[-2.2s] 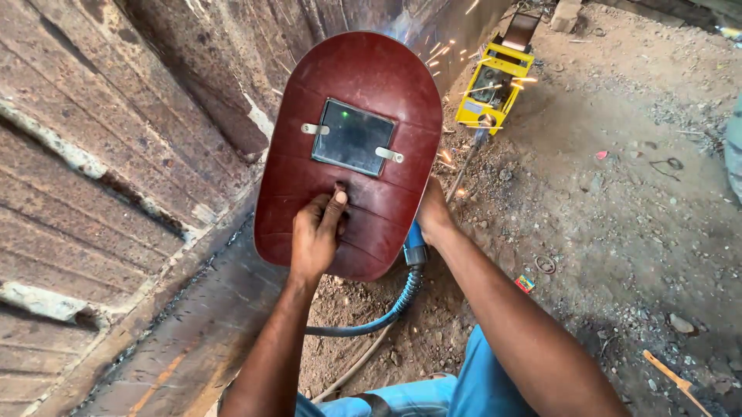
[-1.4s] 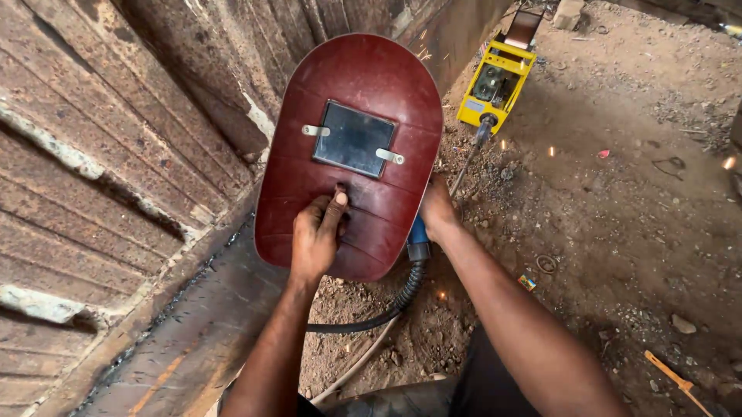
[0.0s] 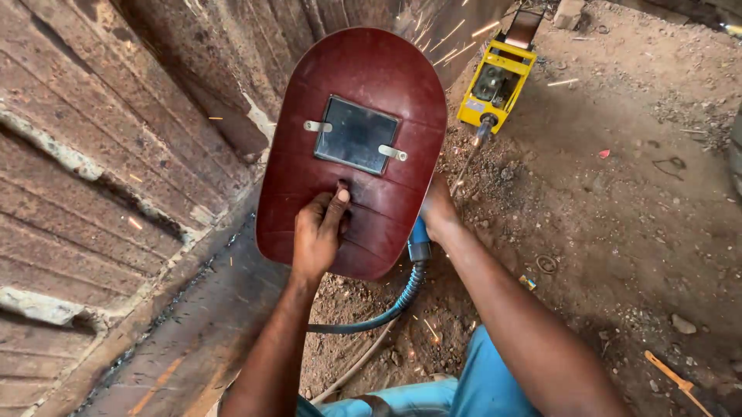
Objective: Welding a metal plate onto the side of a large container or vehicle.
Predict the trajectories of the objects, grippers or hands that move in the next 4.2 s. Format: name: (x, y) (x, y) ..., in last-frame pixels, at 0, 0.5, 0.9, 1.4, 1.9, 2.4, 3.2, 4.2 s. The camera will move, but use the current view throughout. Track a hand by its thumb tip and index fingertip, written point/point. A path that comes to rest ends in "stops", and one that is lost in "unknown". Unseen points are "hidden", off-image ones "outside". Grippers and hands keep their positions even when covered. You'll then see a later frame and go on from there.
dark red welding shield: (351, 154) (352, 156) (351, 158) (318, 233) (273, 339) (269, 353) (240, 299) (328, 144)
blue-handled welding torch: (419, 235) (418, 237) (420, 236) (423, 223) (467, 276) (465, 278) (417, 226) (404, 227)
left hand: (343, 192)/(347, 215) (343, 193)/(347, 217) (343, 196)/(347, 219) (316, 261)/(323, 284) (273, 350)/(279, 373) (273, 362)/(278, 360) (241, 330)/(258, 334) (318, 191)/(323, 212)
right hand: (405, 175)/(396, 181) (402, 174)/(395, 177) (403, 177)/(397, 179) (431, 196)/(414, 206) (490, 256)/(467, 260) (490, 261)/(468, 261) (434, 192)/(400, 212) (417, 191)/(389, 218)

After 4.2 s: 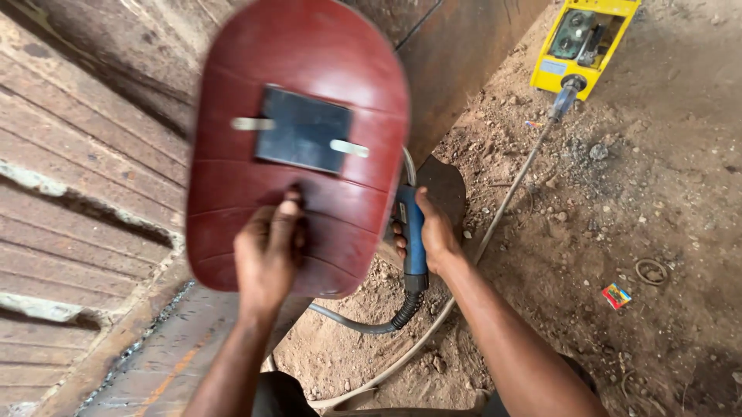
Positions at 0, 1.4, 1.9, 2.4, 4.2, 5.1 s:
dark red welding shield: (298, 151) (344, 143) (347, 143) (347, 141) hidden (302, 336)
blue-handled welding torch: (412, 226) (412, 259) (413, 258) (414, 257) (494, 272) (517, 280)
left hand: (287, 203)/(299, 224) (328, 194)/(332, 222) stops
right hand: (424, 186)/(396, 216) (408, 194)/(392, 192) (409, 195)/(395, 195) (413, 193)/(397, 190) (532, 254)/(493, 245) (555, 262)/(523, 260)

